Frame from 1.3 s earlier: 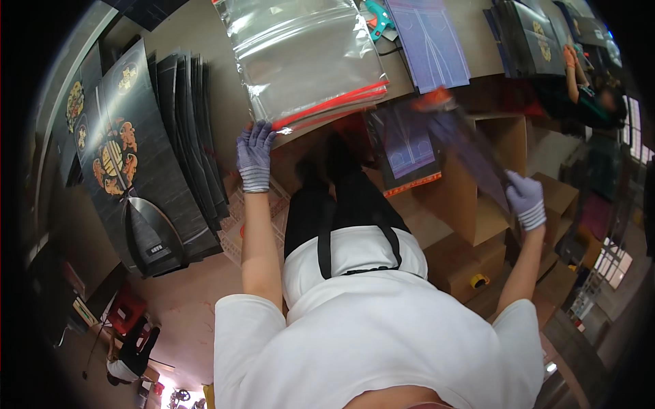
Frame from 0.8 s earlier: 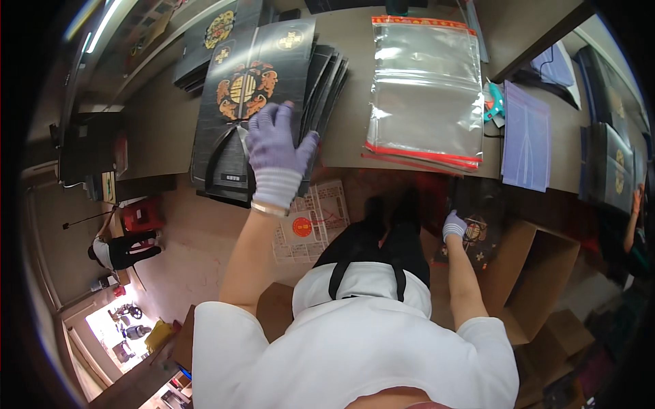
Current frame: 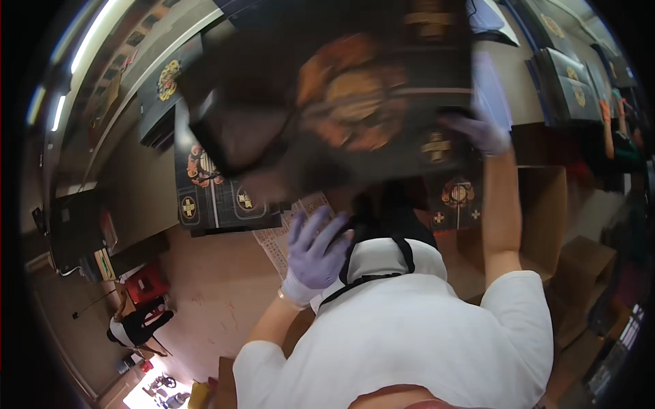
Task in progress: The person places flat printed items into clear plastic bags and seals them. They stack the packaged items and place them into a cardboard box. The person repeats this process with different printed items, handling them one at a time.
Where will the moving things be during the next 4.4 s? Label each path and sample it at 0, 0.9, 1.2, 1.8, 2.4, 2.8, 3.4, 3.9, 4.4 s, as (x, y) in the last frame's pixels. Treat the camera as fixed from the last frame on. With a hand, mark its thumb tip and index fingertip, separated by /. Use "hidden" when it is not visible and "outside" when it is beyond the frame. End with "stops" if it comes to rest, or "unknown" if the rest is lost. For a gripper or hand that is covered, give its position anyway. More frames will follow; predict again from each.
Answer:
black paper shirt with gold emblem: (343, 97) (506, 189) (454, 174) (479, 203) (438, 185) (442, 182) (440, 176) (398, 175) (405, 167)
clear plastic bag with red-orange trim: hidden (372, 73) (363, 70) (375, 74) (376, 64) (376, 71) (387, 77) (369, 73) (372, 67)
left hand: (342, 243)/(351, 230) (377, 115)/(375, 115) (376, 109)/(375, 112) (371, 109)/(367, 101) (350, 115)/(347, 109) (346, 123)/(345, 119) (359, 138)/(357, 136) (346, 123)/(335, 127) (343, 125)/(339, 122)
right hand: (444, 121)/(433, 106) (501, 250)/(511, 244) (459, 235)/(469, 228) (497, 262)/(502, 249) (457, 241)/(460, 228) (454, 243)/(458, 232) (441, 235)/(440, 233) (454, 144)/(452, 143) (437, 105)/(441, 105)

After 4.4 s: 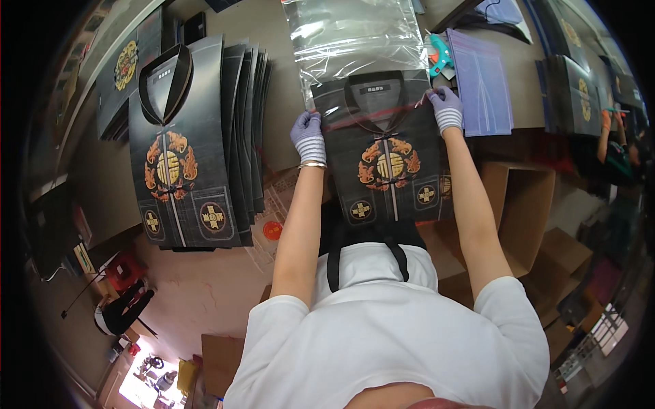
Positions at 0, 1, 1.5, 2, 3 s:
black paper shirt with gold emblem: (387, 158) (381, 141) (386, 92) (380, 74) (383, 62)
clear plastic bag with red-orange trim: (358, 49) (378, 126) (387, 87) (379, 71) (383, 60)
purple paper trousers: (482, 83) (482, 83) (482, 83) (482, 83) (439, 182)
left hand: (319, 113)/(315, 109) (339, 225)/(340, 222) (345, 181)/(348, 178) (377, 196)/(383, 191) (408, 119)/(406, 116)
right hand: (429, 93)/(433, 93) (437, 202)/(436, 202) (438, 153)/(439, 150) (371, 159)/(364, 155) (424, 233)/(419, 233)

